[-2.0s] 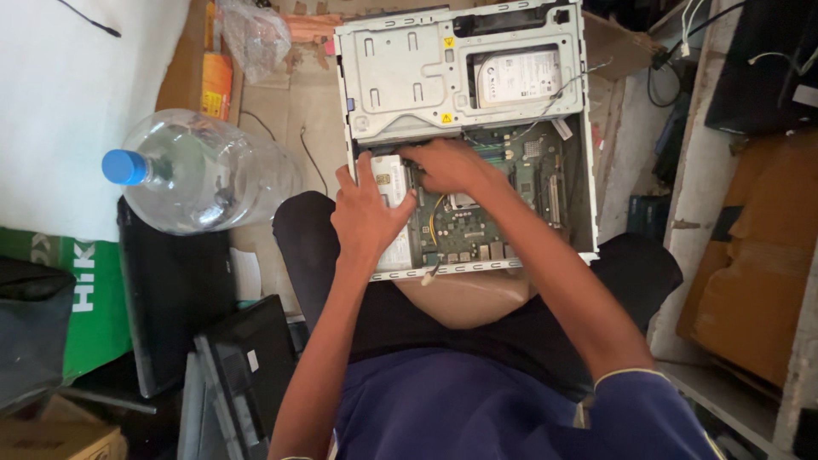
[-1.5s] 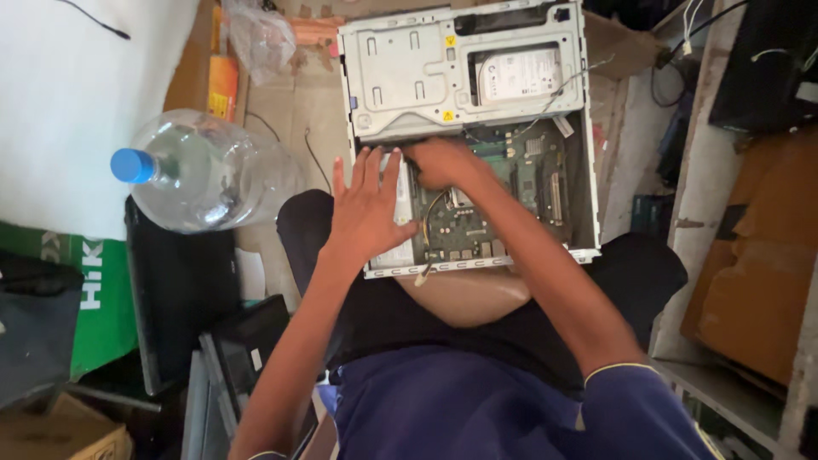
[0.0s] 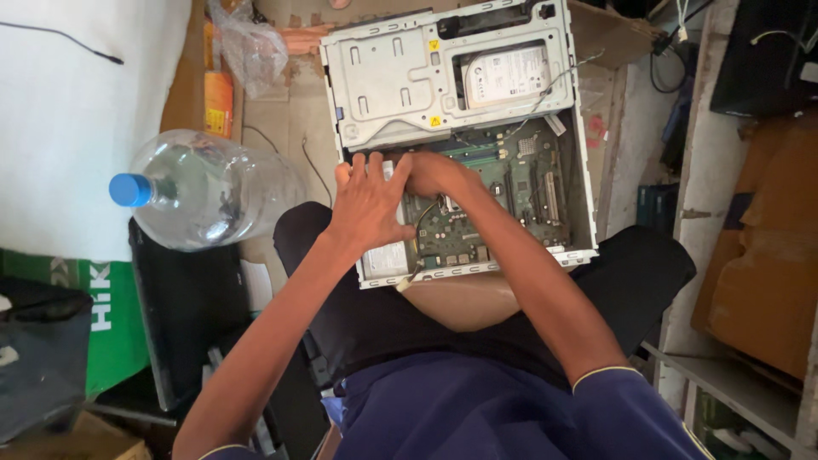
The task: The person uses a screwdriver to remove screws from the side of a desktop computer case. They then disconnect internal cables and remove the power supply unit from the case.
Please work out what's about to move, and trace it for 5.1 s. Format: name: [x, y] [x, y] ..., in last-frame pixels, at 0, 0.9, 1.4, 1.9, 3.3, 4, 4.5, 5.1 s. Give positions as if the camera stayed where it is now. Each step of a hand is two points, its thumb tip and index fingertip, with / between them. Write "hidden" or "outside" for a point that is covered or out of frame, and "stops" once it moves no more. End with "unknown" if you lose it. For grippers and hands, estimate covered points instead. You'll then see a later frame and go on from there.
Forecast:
grey power supply unit: [382, 218] [382, 220] [386, 216] [382, 213] [385, 210] [399, 197] [406, 194] [366, 111]
yellow and black power cable: [421, 220] [420, 219] [426, 214] [437, 174] [437, 174] hidden hidden [385, 216]
left hand: [408, 231]/[408, 155] [408, 230]/[407, 156] [414, 222]/[412, 150] [358, 210]/[330, 179] [366, 246]/[357, 209] [373, 258]/[354, 210] [425, 276]/[389, 242] [329, 157]/[333, 66]
right hand: [408, 183]/[394, 169] [405, 184]/[399, 172] [428, 179]/[421, 162] [381, 221]/[397, 174] [360, 229]/[388, 160] [370, 194]/[408, 140] [409, 176]/[433, 138] [399, 189]/[418, 101]

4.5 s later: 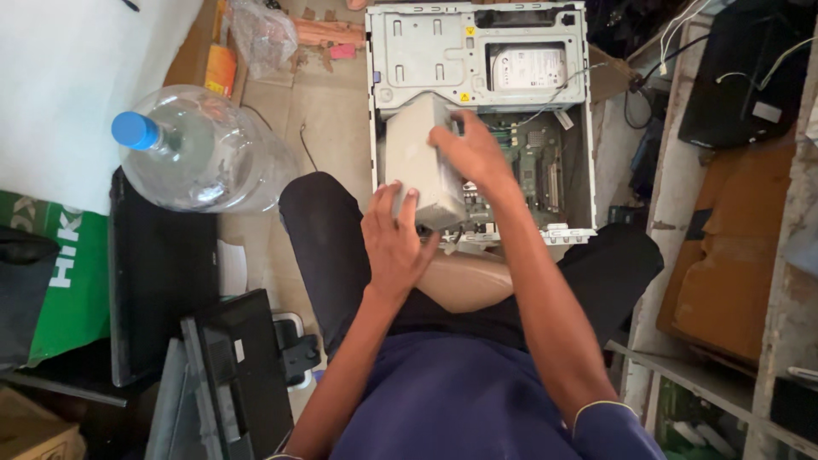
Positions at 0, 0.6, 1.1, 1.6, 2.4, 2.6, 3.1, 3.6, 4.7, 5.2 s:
open desktop computer case: [481, 123] [481, 123] [481, 123] [481, 123] [468, 120] [466, 118] [465, 121] [473, 125] [457, 142] [457, 156]
grey power supply unit: [423, 161] [403, 73] [408, 17] stops
yellow and black power cable: hidden [413, 166] [415, 168] [399, 168] [345, 112] [343, 86] stops
left hand: [438, 233]/[416, 189] [379, 96]/[400, 10] [365, 73]/[352, 36] [386, 169]/[391, 158] [324, 95]/[326, 102] [373, 141]/[356, 125] [376, 172]/[367, 126] [377, 174]/[368, 126] [357, 152]/[364, 108] [355, 158]/[357, 117]
right hand: [432, 139]/[451, 114] [423, 149]/[452, 68] [382, 39]/[448, 6] [521, 82]/[525, 80] [562, 154]/[582, 147] [563, 156]/[580, 145] [564, 164]/[579, 144] [567, 173]/[581, 145] [531, 218]/[554, 186] [534, 213]/[552, 191]

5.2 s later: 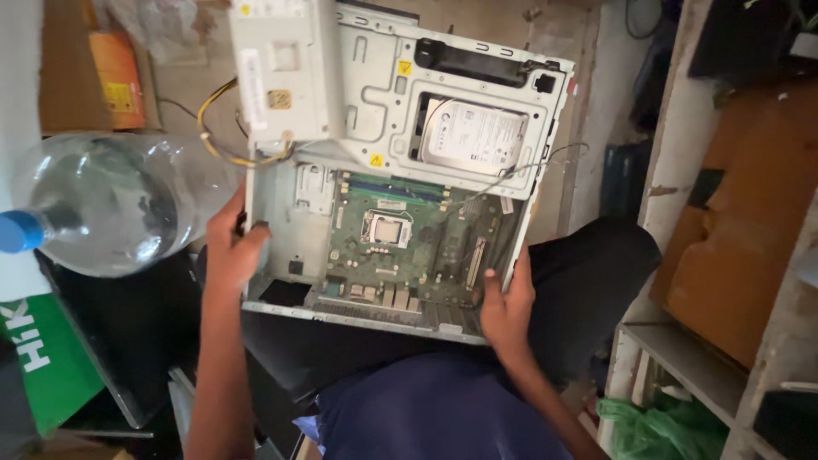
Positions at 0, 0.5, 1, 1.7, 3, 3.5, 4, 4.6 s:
open desktop computer case: [399, 181] [392, 202] [385, 210] [387, 207] [386, 182] [390, 185] [393, 184] [398, 182]
left hand: [262, 232]/[253, 176] [257, 257]/[245, 211] [249, 264]/[246, 236] [251, 257]/[249, 229] [257, 263]/[243, 187] [265, 259]/[251, 187] [265, 248]/[254, 180] [268, 244]/[259, 176]
right hand: [490, 267]/[514, 232] [487, 269]/[506, 237] [487, 272]/[500, 243] [489, 267]/[504, 238] [525, 263]/[530, 204] [532, 266]/[531, 201] [539, 259]/[534, 198] [542, 254]/[535, 192]

